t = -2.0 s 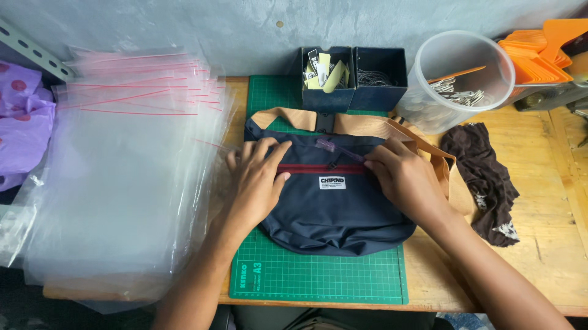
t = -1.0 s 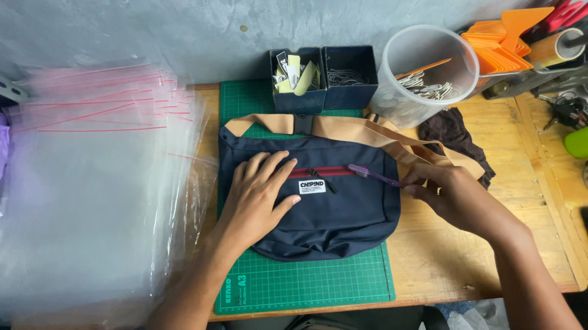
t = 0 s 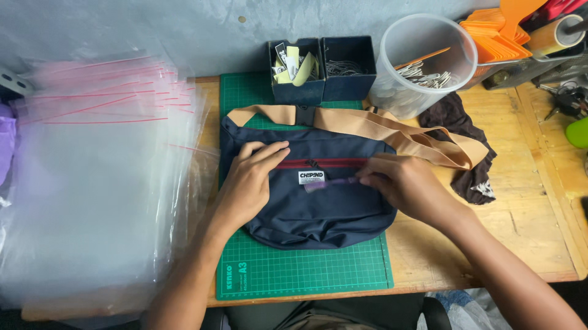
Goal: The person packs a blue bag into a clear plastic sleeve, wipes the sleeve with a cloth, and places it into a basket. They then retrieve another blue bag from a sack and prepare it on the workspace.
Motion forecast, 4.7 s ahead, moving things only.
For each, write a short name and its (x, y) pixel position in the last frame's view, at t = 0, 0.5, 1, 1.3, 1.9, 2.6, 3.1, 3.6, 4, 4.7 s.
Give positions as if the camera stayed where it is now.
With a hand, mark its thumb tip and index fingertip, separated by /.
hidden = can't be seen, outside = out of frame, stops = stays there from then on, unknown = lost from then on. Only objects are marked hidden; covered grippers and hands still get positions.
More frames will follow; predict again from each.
purple toothbrush: (347, 181) (329, 166) (316, 179) (307, 189) (338, 217) (382, 212) (343, 185) (342, 157) (340, 198) (343, 205)
left hand: (264, 168)/(290, 154) (250, 165)/(282, 147) (253, 169)/(283, 149) (253, 167)/(285, 148) (273, 167)/(282, 144) (275, 169)/(282, 145) (314, 218)/(298, 211) (320, 240)/(318, 243) (299, 243)/(299, 238) (282, 248)/(295, 245)
right hand: (360, 182)/(362, 180) (348, 166)/(344, 165) (331, 179)/(324, 180) (323, 191)/(320, 197) (351, 211)/(355, 214) (398, 206)/(393, 210) (351, 194)/(353, 181) (348, 167)/(361, 163) (349, 193)/(359, 192) (347, 196)/(361, 197)

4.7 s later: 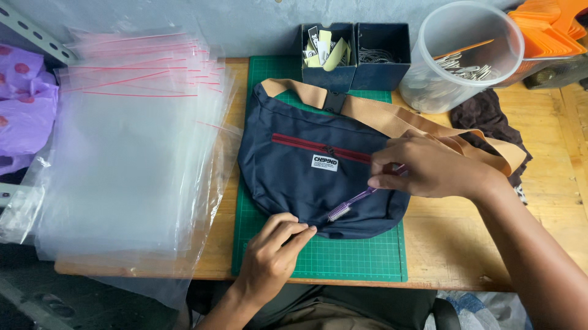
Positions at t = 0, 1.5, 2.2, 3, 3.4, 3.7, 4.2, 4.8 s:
navy blue bag with tan strap and red zipper: (323, 171) (334, 179) (337, 180) (326, 170) (325, 165) (318, 160) (306, 160) (305, 162)
purple toothbrush: (364, 194) (341, 157) (394, 158) (432, 117) (453, 131) (433, 141) (410, 148) (396, 147)
left hand: (299, 230)/(313, 228) (340, 236)/(338, 242) (337, 206)/(312, 145) (403, 179)/(374, 177) (404, 202)/(387, 198) (376, 182)/(368, 181) (339, 165)/(361, 137) (348, 151)/(354, 142)
right hand: (369, 185)/(383, 188) (360, 163)/(359, 162) (407, 170)/(409, 168) (452, 125)/(451, 118) (460, 129)/(471, 129) (445, 146)/(452, 144) (420, 156)/(424, 155) (405, 155)/(410, 159)

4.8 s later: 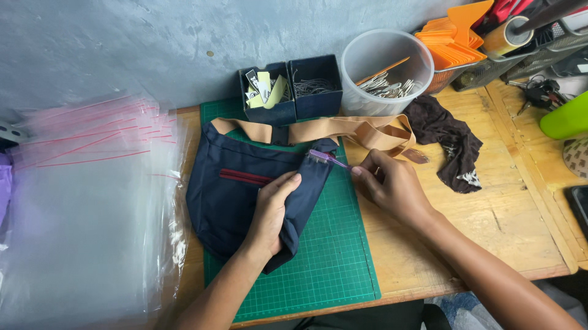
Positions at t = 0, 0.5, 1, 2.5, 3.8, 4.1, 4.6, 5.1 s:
navy blue bag with tan strap and red zipper: (262, 197) (261, 196) (262, 197) (261, 196) (285, 192) stops
purple toothbrush: (346, 166) (347, 169) (348, 169) (357, 168) (361, 161) (374, 188) (337, 215) (344, 198)
left hand: (300, 179)/(306, 169) (310, 188)/(307, 168) (311, 192)/(308, 168) (305, 178)/(309, 158) (342, 219)/(331, 214) (325, 197)/(323, 208) (319, 195)/(326, 205) (311, 189)/(322, 201)
right hand: (356, 172)/(362, 175) (357, 175)/(362, 176) (362, 175)/(369, 178) (371, 173)/(376, 174) (359, 176)/(363, 158) (383, 181)/(393, 185) (346, 204)/(355, 206) (345, 200)/(362, 198)

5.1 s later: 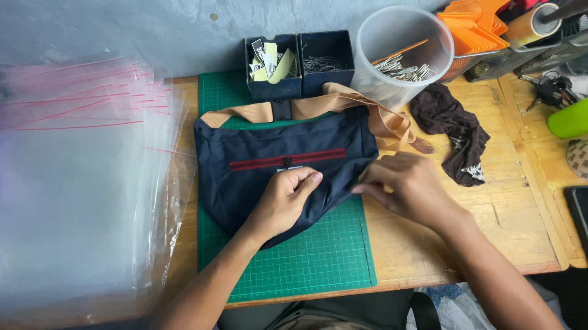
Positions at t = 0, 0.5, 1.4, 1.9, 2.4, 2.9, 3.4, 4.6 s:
navy blue bag with tan strap and red zipper: (287, 174) (285, 175) (300, 180) (302, 185) (300, 183) (303, 185) (300, 178) (301, 183)
purple toothbrush: (350, 186) (357, 170) (374, 159) (355, 207) (398, 189) (334, 236) (384, 183) (351, 199)
left hand: (315, 174)/(325, 186) (345, 213)/(337, 190) (314, 208)/(314, 208) (315, 203)/(312, 210) (312, 192)/(314, 201) (312, 182)/(318, 197) (303, 176)/(311, 188) (304, 175)/(299, 202)
right hand: (352, 187)/(369, 186) (353, 195)/(360, 174) (379, 170)/(386, 164) (369, 212)/(369, 204) (408, 200)/(415, 197) (351, 240)/(353, 240) (402, 195)/(405, 193) (366, 209)/(373, 208)

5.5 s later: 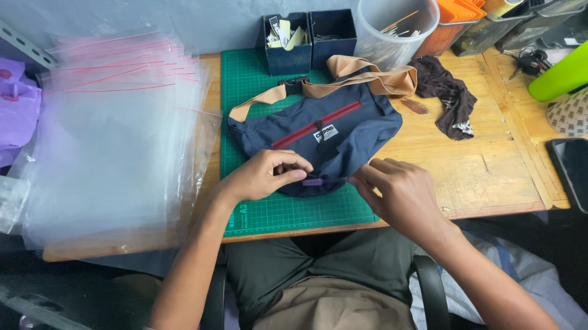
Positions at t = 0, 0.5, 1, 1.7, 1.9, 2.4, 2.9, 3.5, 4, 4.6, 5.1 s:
purple toothbrush: (340, 180) (331, 172) (327, 187) (347, 159) (320, 201) (347, 176) (285, 183) (281, 166) (251, 132) (250, 130) (223, 136)
left hand: (306, 175)/(312, 173) (297, 173)/(302, 158) (300, 176)/(304, 158) (297, 166)/(300, 147) (302, 162)/(305, 153) (302, 167)/(304, 164) (261, 168)/(261, 163) (265, 151)/(262, 148) (230, 122)/(242, 100) (219, 114)/(230, 96) (157, 109)/(182, 91)
right hand: (356, 177)/(368, 187) (349, 172)/(351, 182) (344, 182)/(351, 197) (361, 166)/(369, 163) (335, 200)/(342, 206) (365, 177)/(367, 180) (298, 171)/(306, 176) (289, 151)/(294, 146) (268, 113)/(272, 108) (266, 113)/(274, 111) (248, 158)/(250, 136)

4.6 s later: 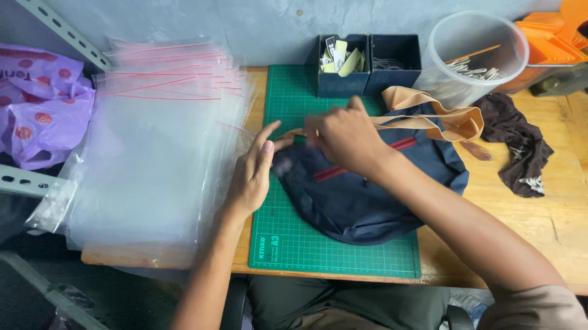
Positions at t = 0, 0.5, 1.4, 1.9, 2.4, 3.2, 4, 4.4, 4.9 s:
navy blue bag with tan strap and red zipper: (369, 183) (371, 181) (353, 197) (360, 199) (365, 200) (363, 201) (385, 176) (363, 204) (357, 207)
purple toothbrush: (294, 159) (265, 162) (449, 147) (334, 167) (328, 160) (473, 147) (487, 158) (494, 164) (494, 164)
left hand: (267, 144)/(279, 122) (206, 135)/(230, 113) (286, 148)/(267, 133) (283, 166)/(276, 163) (287, 164)/(279, 160) (286, 156)/(279, 152) (399, 177)/(420, 147) (316, 205)/(307, 150) (258, 94)/(274, 58)
right hand: (313, 141)/(321, 140) (288, 186)/(293, 164) (461, 165)/(457, 154) (350, 168)/(353, 164) (348, 162)/(346, 163) (473, 146)/(482, 145) (482, 128)/(487, 86) (418, 153)/(427, 137) (403, 150)/(414, 139)

